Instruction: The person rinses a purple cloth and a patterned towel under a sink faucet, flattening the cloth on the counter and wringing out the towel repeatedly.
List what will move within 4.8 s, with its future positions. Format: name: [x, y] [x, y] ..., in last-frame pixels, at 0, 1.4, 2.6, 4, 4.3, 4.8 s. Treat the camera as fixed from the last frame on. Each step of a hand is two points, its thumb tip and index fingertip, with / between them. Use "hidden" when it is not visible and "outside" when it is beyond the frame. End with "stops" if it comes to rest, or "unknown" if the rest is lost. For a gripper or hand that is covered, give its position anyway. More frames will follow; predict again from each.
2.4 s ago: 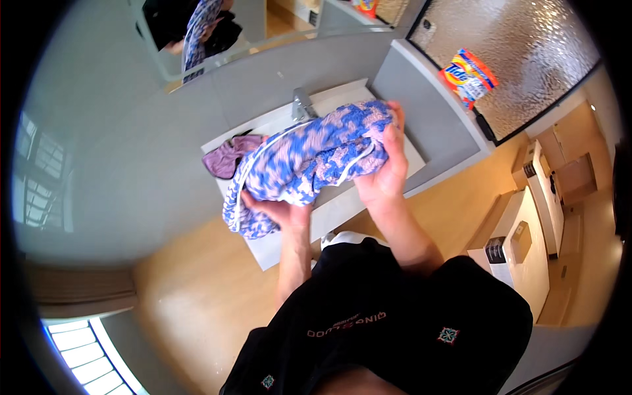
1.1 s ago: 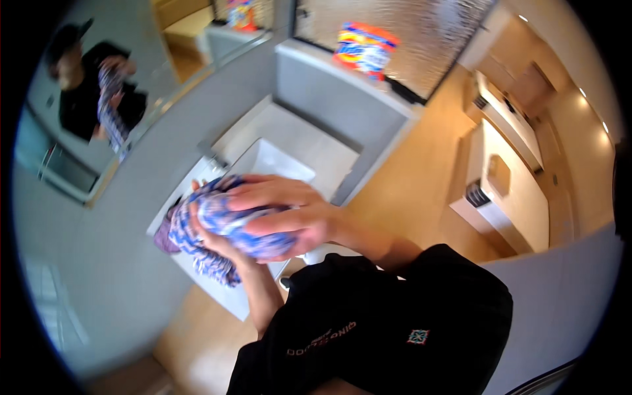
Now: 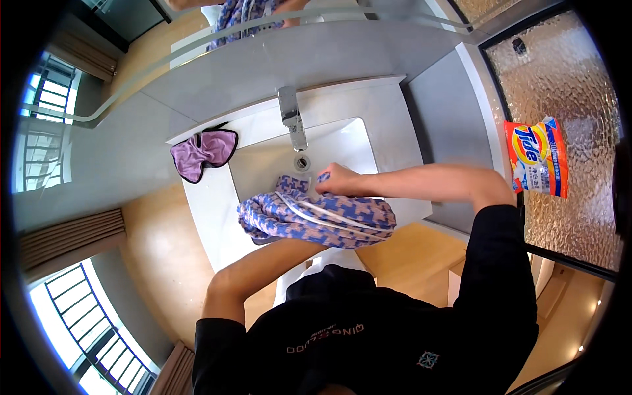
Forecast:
blue and pink houndstooth towel: [316, 217] [299, 210] [339, 250] [260, 297] [246, 294] [209, 266]
left hand: [368, 239]/[378, 224] [353, 209]/[327, 172] [365, 307]/[388, 249] [263, 355]/[257, 336] [245, 354]/[239, 340] [234, 292]/[226, 271]
right hand: [319, 192]/[324, 192] [400, 198]/[381, 163] [350, 198]/[344, 192] [273, 260]/[242, 257] [280, 271]/[254, 261] [224, 324]/[186, 291]

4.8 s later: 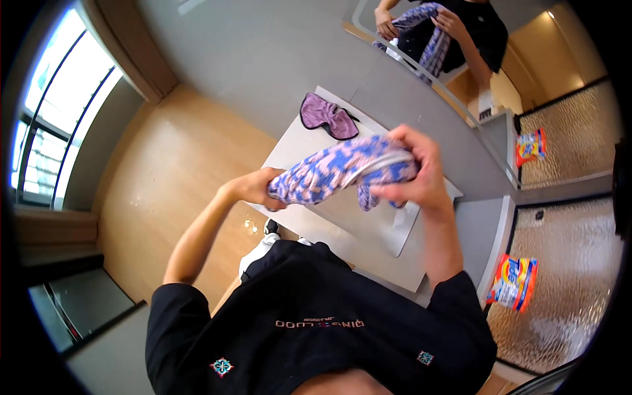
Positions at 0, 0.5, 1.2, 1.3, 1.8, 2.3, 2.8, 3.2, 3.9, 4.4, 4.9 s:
blue and pink houndstooth towel: [344, 166] [411, 97] [389, 93] [381, 96] [367, 186] [385, 167] [397, 213] [442, 242] [474, 245] [390, 199] [328, 216]
left hand: [284, 210]/[293, 191] [323, 170]/[339, 131] [277, 122]/[270, 99] [272, 121]/[265, 96] [322, 199]/[329, 164] [371, 238]/[375, 184] [476, 257]/[479, 247] [476, 285]/[479, 260] [348, 152]/[358, 176] [397, 162]/[419, 230] [365, 217]/[359, 195]
right hand: [377, 190]/[383, 150] [460, 90]/[472, 79] [437, 123]/[470, 96] [440, 130]/[474, 102] [398, 184]/[421, 123] [413, 174]/[458, 92] [410, 187]/[451, 136] [453, 254]/[486, 236] [517, 217]/[520, 175] [448, 178]/[464, 158] [391, 193]/[396, 189]

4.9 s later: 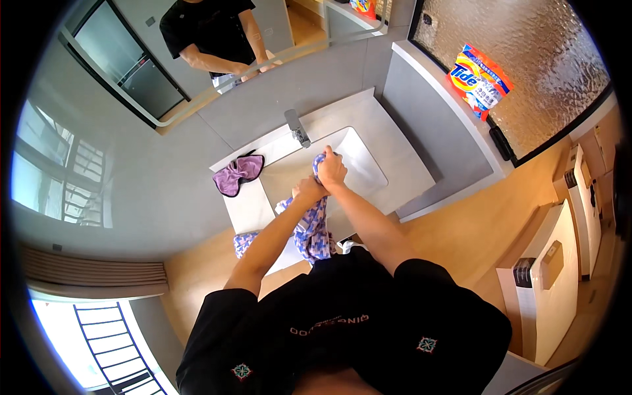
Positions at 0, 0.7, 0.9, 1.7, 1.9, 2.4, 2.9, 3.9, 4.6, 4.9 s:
blue and pink houndstooth towel: [312, 222] [322, 187] [317, 186] [337, 226] [330, 212] [254, 195] [289, 145] [287, 182] [246, 188] [240, 195]
left hand: [331, 193]/[313, 186] [297, 200]/[334, 209] [301, 193]/[341, 200] [352, 193]/[349, 193] [332, 185]/[330, 181] [261, 175]/[266, 165] [297, 164]/[310, 144] [256, 152]/[266, 149] [225, 182]/[233, 177] [264, 168]/[242, 158]
right hand: [324, 159]/[325, 152] [358, 168]/[322, 143] [338, 161]/[329, 154] [322, 172]/[328, 158] [318, 164]/[328, 149] [299, 185]/[325, 159] [299, 193]/[302, 168] [316, 173]/[300, 181] [271, 206]/[273, 170] [276, 178]/[292, 149]

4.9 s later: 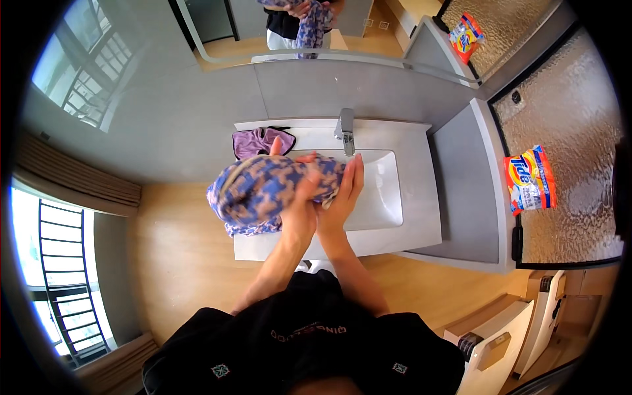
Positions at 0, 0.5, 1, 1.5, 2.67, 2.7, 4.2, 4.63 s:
blue and pink houndstooth towel: [269, 188] [341, 195] [323, 196] [338, 152] [353, 188] [350, 189] [245, 230] [228, 221]
left hand: [314, 176]/[288, 147] [369, 196]/[381, 155] [353, 171]/[354, 140] [356, 147]/[358, 131] [370, 208]/[364, 201] [370, 206]/[364, 200] [186, 218]/[204, 213] [179, 246]/[192, 236]
right hand: [314, 183]/[348, 164] [339, 198]/[364, 156] [347, 216]/[350, 184] [352, 210]/[342, 191] [349, 164]/[346, 147] [344, 166]/[343, 149] [306, 216]/[301, 201] [297, 177]/[295, 162]

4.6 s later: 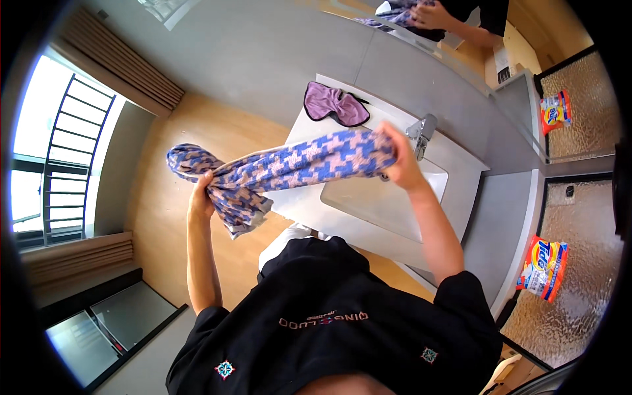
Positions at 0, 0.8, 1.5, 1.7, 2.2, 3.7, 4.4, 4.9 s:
blue and pink houndstooth towel: [276, 170] [435, 84] [423, 108] [365, 149] [359, 198] [369, 187] [315, 210] [321, 214]
left hand: [208, 171]/[225, 166] [241, 87]/[326, 72] [312, 35]/[460, 222] [339, 130]/[366, 201] [335, 177]/[357, 211] [338, 176]/[356, 208] [348, 210]/[343, 205] [356, 216]/[352, 204]

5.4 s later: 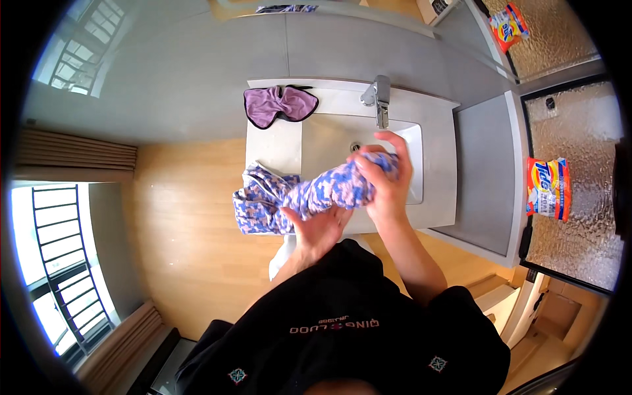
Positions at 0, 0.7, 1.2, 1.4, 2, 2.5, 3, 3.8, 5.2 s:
blue and pink houndstooth towel: [314, 196] [311, 194] [315, 198] [316, 198] [313, 201] [305, 184] [352, 228] [336, 181] [340, 221]
left hand: [283, 209]/[343, 191] [287, 182]/[300, 168] [290, 180]/[307, 172] [289, 180]/[306, 170] [288, 185]/[304, 164] [280, 165]/[289, 160] [389, 218]/[379, 170] [368, 162]/[354, 121] [375, 272]/[379, 207]
right hand: [358, 164]/[376, 138] [364, 226]/[363, 202] [280, 358]/[283, 344] [320, 382]/[335, 377] [375, 245]/[394, 203] [382, 232]/[393, 178] [381, 189]/[368, 200] [325, 145]/[332, 137] [455, 217]/[438, 168]

